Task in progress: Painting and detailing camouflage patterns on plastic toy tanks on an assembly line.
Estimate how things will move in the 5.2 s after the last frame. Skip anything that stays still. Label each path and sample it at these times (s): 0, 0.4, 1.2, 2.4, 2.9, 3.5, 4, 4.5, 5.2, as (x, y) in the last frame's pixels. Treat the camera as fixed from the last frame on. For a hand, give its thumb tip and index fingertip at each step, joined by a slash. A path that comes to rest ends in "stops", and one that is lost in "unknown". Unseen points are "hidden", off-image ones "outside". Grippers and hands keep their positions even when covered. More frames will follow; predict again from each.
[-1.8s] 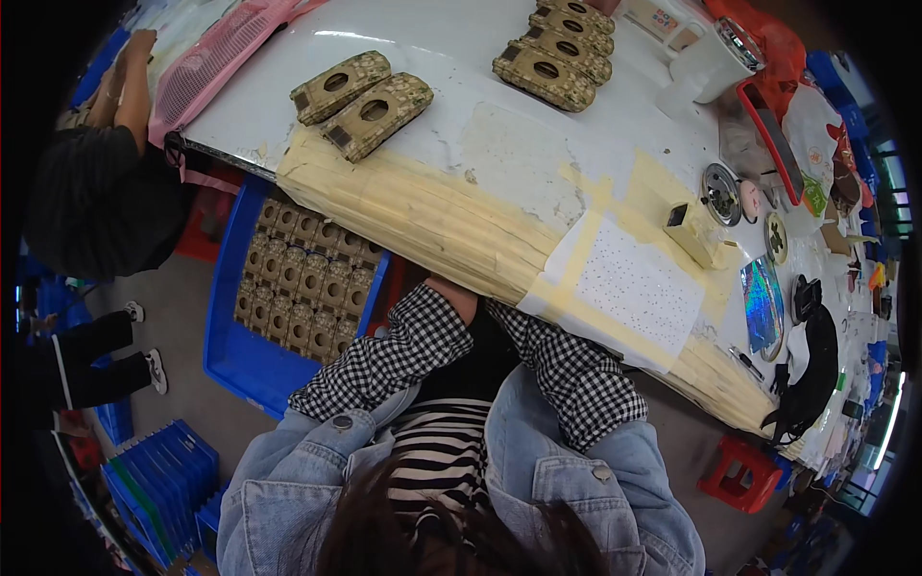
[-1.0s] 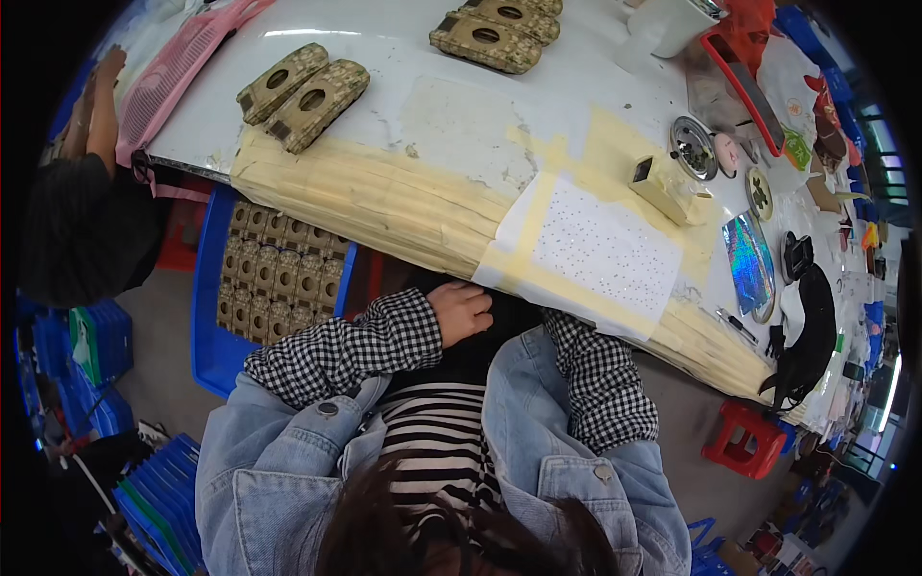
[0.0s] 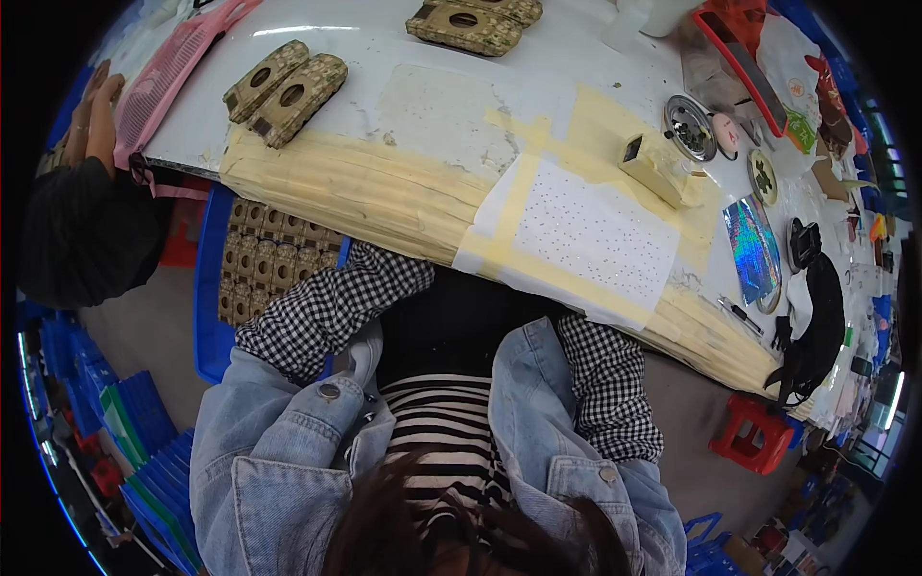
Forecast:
pair of camouflage toy tank hulls: (285, 91) (285, 91) (285, 91) (315, 70) (373, 222) (412, 278) (177, 290) (233, 339) (228, 342)
left hand: (482, 296)/(501, 271) (483, 301)/(503, 272) (407, 330)/(406, 308) (325, 109)/(303, 84) (329, 306)/(325, 262) (343, 340)/(348, 304) (193, 326)/(182, 325) (250, 359)/(235, 352) (187, 266)/(179, 263)
right hand: (549, 271)/(556, 241) (551, 308)/(556, 275) (583, 288)/(595, 268) (569, 325)/(584, 302) (569, 320)/(588, 298) (568, 321)/(585, 309) (578, 318)/(589, 317) (582, 309)/(592, 310) (571, 317)/(584, 310)

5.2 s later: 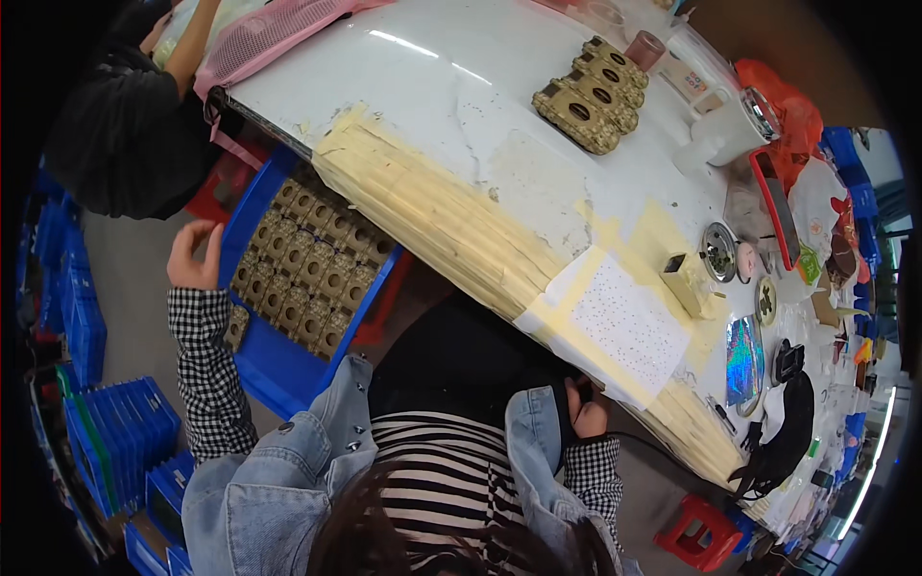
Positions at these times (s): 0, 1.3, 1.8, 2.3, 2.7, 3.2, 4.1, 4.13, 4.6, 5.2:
camouflage toy tank hull: (576, 118) (529, 226) (591, 200) (605, 226) (601, 227) (606, 245) (626, 283) (625, 283) (626, 283) (617, 266)
black tweezers: hidden (701, 474) (740, 418) (733, 347) (726, 338) (758, 378) (709, 369) (709, 368) (707, 370) (741, 372)
thin applicator stick: hidden hidden hidden (721, 298) (716, 294) (749, 309) (676, 329) (675, 328) (677, 329) (735, 309)
left hand: (223, 233)/(215, 227) (464, 247)/(517, 153) (508, 141)/(598, 151) (549, 171)/(618, 193) (546, 173)/(616, 198) (564, 190)/(621, 217) (602, 221)/(640, 241) (602, 221)/(640, 242) (603, 221)/(640, 242) (576, 203)/(622, 223)
right hand: (568, 385)/(581, 381) (700, 494)/(684, 467) (737, 387)/(732, 381) (726, 311)/(742, 299) (716, 304)/(732, 294) (759, 332)/(769, 326) (678, 332)/(688, 324) (678, 332)/(688, 324) (680, 331)/(690, 324) (749, 323)/(751, 321)

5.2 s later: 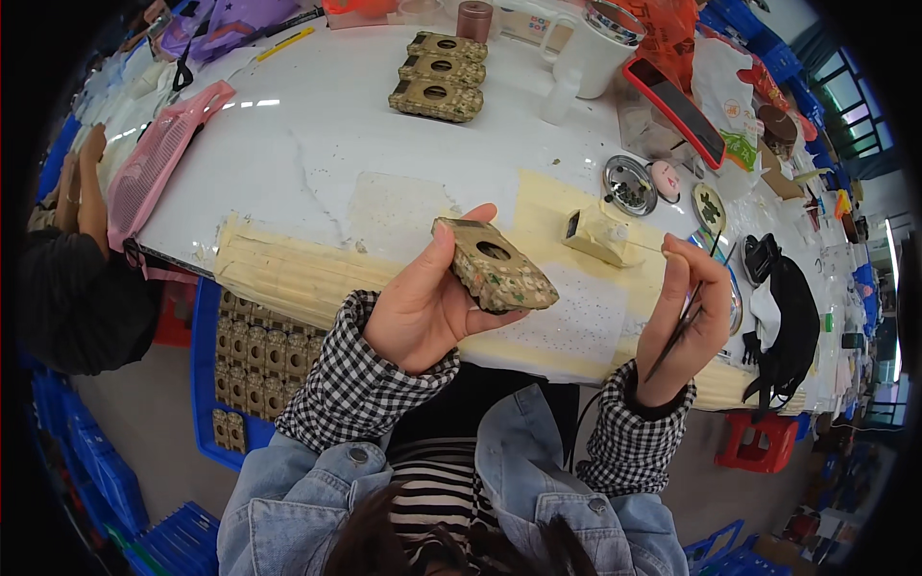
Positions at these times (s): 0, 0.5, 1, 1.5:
black tweezers: (686, 314) (678, 295) (635, 316) (626, 316)
thin applicator stick: (651, 249) (644, 234) (575, 279) (565, 280)
right hand: (675, 257)/(677, 253) (668, 244)/(675, 242) (591, 280)/(595, 264) (580, 280)/(583, 267)

